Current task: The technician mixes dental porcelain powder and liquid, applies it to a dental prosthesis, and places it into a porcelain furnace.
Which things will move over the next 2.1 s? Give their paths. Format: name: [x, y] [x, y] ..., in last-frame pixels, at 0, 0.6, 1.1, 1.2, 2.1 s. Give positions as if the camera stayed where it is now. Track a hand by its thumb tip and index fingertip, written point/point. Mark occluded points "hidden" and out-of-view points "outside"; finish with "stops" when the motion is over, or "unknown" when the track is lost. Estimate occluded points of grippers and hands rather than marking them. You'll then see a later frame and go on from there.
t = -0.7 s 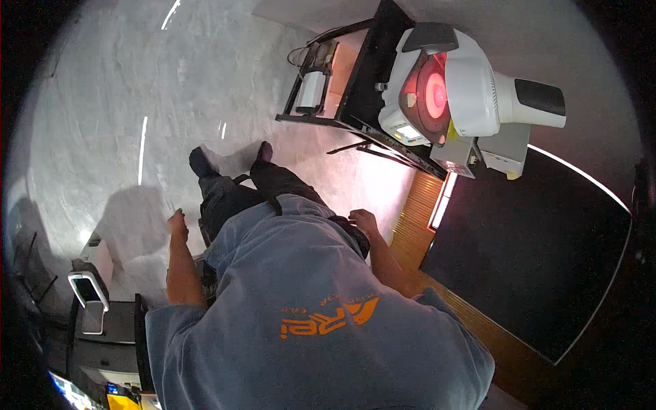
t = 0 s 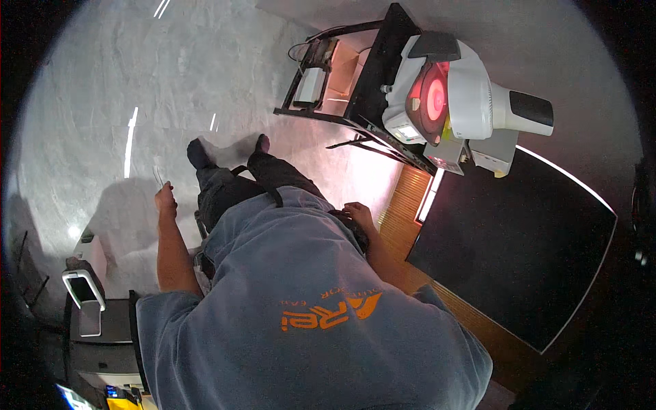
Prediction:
thin metal tweezers: [159, 178] [137, 194] [129, 208] [130, 217] [85, 239]
left hand: [165, 180]/[170, 186] [143, 190]/[149, 195] [140, 203]/[138, 205] [144, 210]/[141, 212] [87, 234]/[93, 234]
right hand: [343, 204]/[342, 205] [316, 186]/[315, 186] [284, 173]/[284, 173] [282, 173]/[283, 172] [193, 55]/[197, 53]

